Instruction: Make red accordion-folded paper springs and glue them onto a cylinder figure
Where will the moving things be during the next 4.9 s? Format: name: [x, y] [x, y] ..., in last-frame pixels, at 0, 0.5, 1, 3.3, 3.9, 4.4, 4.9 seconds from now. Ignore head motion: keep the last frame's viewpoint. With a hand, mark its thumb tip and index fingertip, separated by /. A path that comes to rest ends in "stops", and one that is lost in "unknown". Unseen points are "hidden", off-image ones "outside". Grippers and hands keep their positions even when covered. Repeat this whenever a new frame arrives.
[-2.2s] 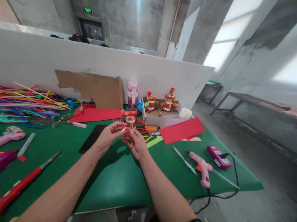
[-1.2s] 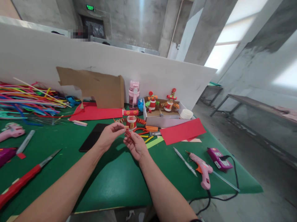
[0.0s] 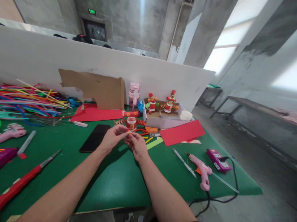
red folded paper spring with wooden stick: [129, 133] [129, 133] [129, 133] [126, 143] stops
brown cardboard sheet: [97, 88] [97, 88] [97, 88] [93, 86] [112, 112] [167, 186] outside
left hand: [130, 132]/[127, 130] [130, 133]/[127, 130] [131, 133]/[128, 131] [72, 78]/[71, 81] unknown
right hand: [127, 133]/[129, 133] [127, 133]/[129, 134] [128, 133]/[129, 134] [122, 141]/[117, 140] [91, 167]/[86, 168] [174, 203]/[162, 196] [196, 210]/[191, 212]

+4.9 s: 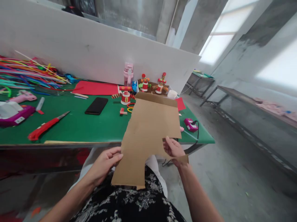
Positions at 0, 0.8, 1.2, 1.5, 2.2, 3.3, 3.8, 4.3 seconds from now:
brown cardboard sheet: [148, 133] [145, 138] [144, 139] stops
left hand: [128, 155]/[130, 151] [120, 162]/[123, 156] [120, 173]/[126, 167] [119, 173]/[125, 168] [125, 172]/[128, 168] [126, 174]/[127, 172] [126, 171]/[127, 175] [124, 168]/[124, 169]
right hand: [166, 136]/[165, 142] [142, 172]/[137, 162] [135, 183]/[137, 161] [135, 183]/[136, 162] [137, 174]/[135, 167] [136, 175]/[135, 172] [136, 171]/[133, 173] [137, 169]/[136, 172]

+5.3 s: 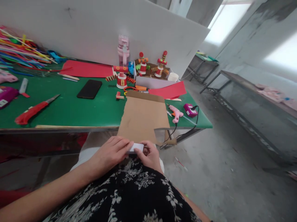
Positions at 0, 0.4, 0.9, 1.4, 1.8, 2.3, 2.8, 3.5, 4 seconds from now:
left hand: [127, 150]/[133, 144] [128, 150]/[133, 145] [127, 150]/[133, 147] [127, 139]/[128, 137] [123, 144]/[122, 135] [124, 140]/[121, 140] [126, 138]/[121, 140] [129, 137]/[128, 138] [133, 138]/[131, 137]
right hand: [135, 147]/[138, 144] [134, 153]/[133, 140] [133, 151]/[134, 145] [135, 147]/[136, 145] [134, 146]/[133, 144] [131, 148]/[132, 147] [134, 146]/[131, 143] [135, 145]/[131, 139] [139, 144]/[137, 134]

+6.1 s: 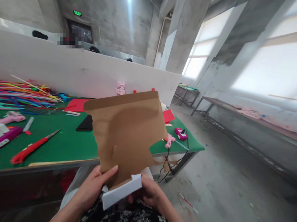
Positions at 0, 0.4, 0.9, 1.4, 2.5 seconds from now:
brown cardboard sheet: [126, 136] [117, 138] [108, 132] [129, 138] [184, 166]
left hand: [121, 165]/[121, 163] [112, 152]/[110, 149] [109, 153]/[106, 148] [108, 163]/[107, 159] [110, 140]/[112, 140]
right hand: [130, 172]/[125, 183] [123, 176]/[123, 180] [123, 179]/[121, 183] [156, 159]/[154, 155] [195, 153]/[194, 149]

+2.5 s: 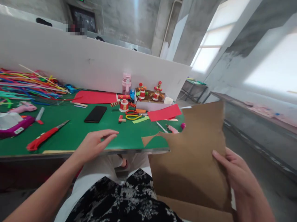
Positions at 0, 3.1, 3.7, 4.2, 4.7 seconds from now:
brown cardboard sheet: [193, 163] [153, 124] [169, 130] [169, 143] [164, 146]
scissors with red and yellow handles: [136, 115] [46, 154] [85, 148] [101, 146] [133, 132]
left hand: [117, 133]/[120, 133] [73, 155]/[65, 136] unknown
right hand: [207, 151]/[204, 147] [167, 117]/[164, 113] [187, 124]/[186, 120] [187, 133]/[185, 127] [187, 131]/[186, 125]

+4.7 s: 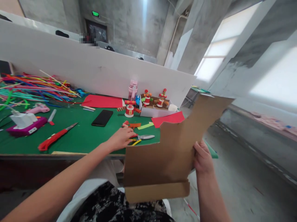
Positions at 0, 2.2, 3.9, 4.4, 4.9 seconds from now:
brown cardboard sheet: [169, 154] [103, 82] [97, 94] [98, 89] [99, 85]
left hand: [132, 138]/[135, 136] [97, 83]/[89, 77] [109, 105]/[110, 104] unknown
right hand: [193, 140]/[192, 134] [120, 133]/[115, 127] [121, 132]/[114, 130] stops

